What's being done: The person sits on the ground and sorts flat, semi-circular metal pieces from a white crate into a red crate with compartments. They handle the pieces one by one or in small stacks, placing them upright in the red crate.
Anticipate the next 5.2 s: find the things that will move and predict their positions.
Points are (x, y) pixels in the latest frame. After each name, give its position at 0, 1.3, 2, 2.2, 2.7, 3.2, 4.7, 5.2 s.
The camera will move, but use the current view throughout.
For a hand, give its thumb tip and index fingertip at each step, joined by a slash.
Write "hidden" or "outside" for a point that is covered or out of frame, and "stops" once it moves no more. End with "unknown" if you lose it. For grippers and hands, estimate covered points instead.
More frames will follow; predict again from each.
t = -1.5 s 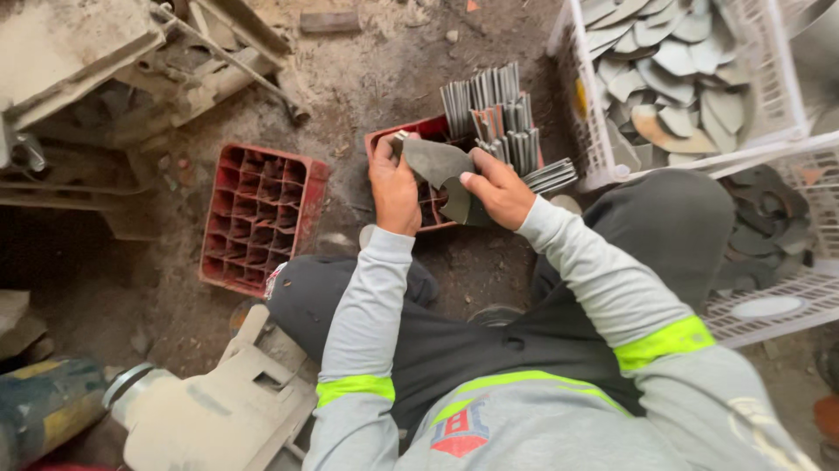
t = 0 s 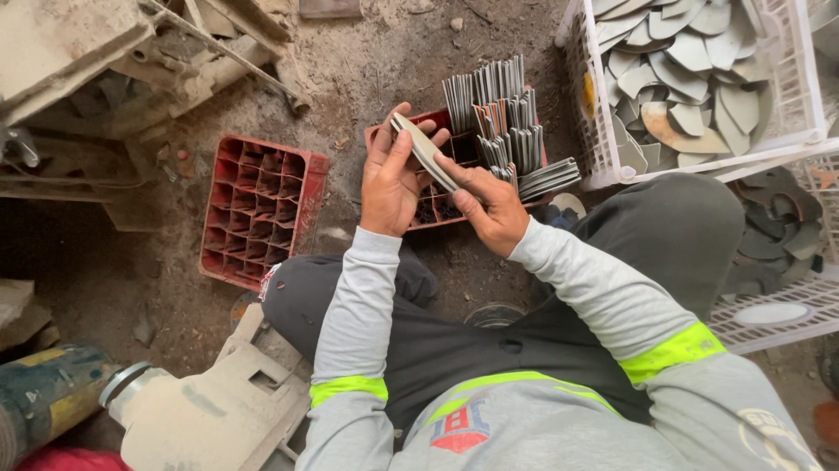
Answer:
stack of curved grey metal pieces: (426, 153) (469, 130) (471, 137) (467, 132) hidden hidden hidden hidden
stack of curved grey metal pieces: hidden hidden hidden hidden hidden hidden (519, 182) (485, 129)
left hand: (400, 134)/(404, 105) (471, 119)/(468, 94) (476, 121)/(460, 118) (482, 118)/(466, 112) (407, 144)/(405, 128) (433, 201)/(429, 173) (507, 200)/(519, 177) (481, 176)/(468, 143)
right hand: (456, 195)/(442, 154) (564, 98)/(556, 77) (538, 116)/(532, 96) (537, 116)/(534, 94) (555, 116)/(559, 87) outside/(805, 71) (554, 151)/(539, 132) (493, 164)/(486, 146)

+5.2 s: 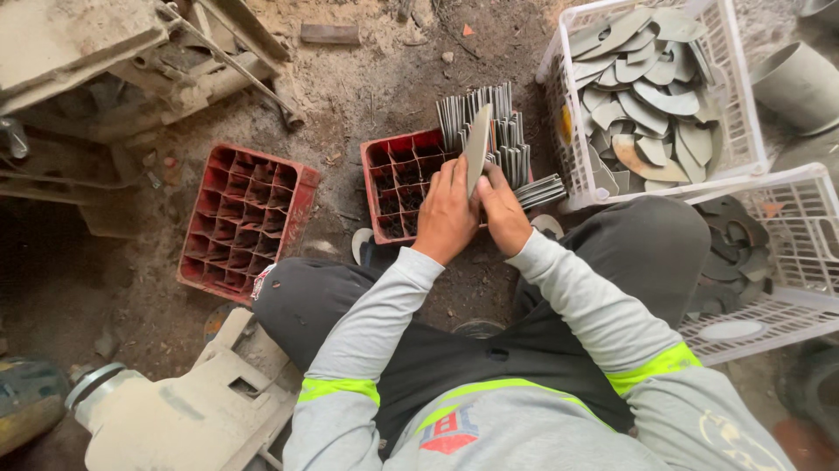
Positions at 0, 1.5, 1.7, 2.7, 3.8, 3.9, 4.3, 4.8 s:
stack of curved grey metal pieces: (477, 147) (435, 211) (444, 211) (470, 201) (457, 174) (450, 171) stops
dark curved metal piece: hidden hidden (652, 257) (614, 132) hidden hidden hidden hidden
left hand: (472, 190)/(461, 159) (425, 169)/(433, 158) (440, 175)/(447, 163) (450, 160)/(449, 156) (443, 159)/(449, 140) (432, 156)/(438, 135) (441, 154)/(441, 130) (445, 144)/(439, 125)
right hand: (484, 179)/(477, 163) (706, 238)/(715, 238) (640, 255)/(658, 248) (627, 168)/(632, 159) (475, 208)/(467, 167) (472, 210)/(459, 172) (471, 208)/(460, 167) (564, 135)/(552, 121)

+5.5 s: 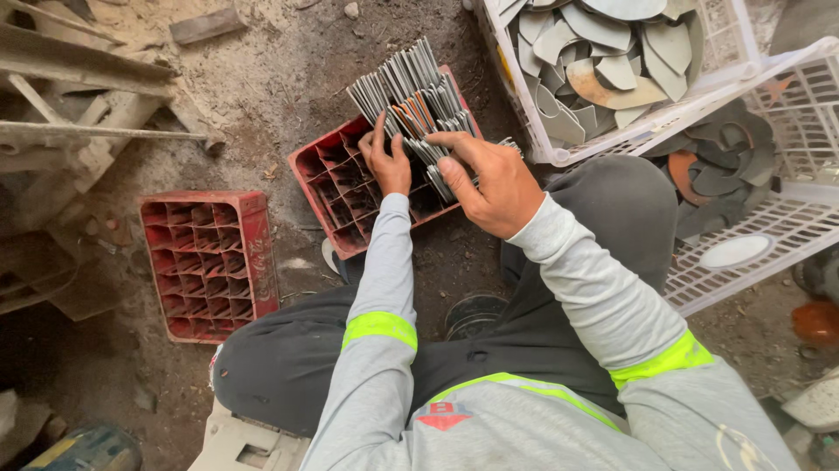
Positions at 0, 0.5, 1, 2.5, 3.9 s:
stack of curved grey metal pieces: hidden hidden hidden (433, 197) (377, 227)
left hand: (396, 127)/(380, 101) (400, 125)/(375, 99) (277, 204)/(262, 176) (409, 224)/(440, 207) (335, 200)/(344, 169)
right hand: (444, 163)/(434, 138) (424, 183)/(418, 155) (624, 4)/outside (454, 189)/(450, 153) (413, 278)/(396, 235)

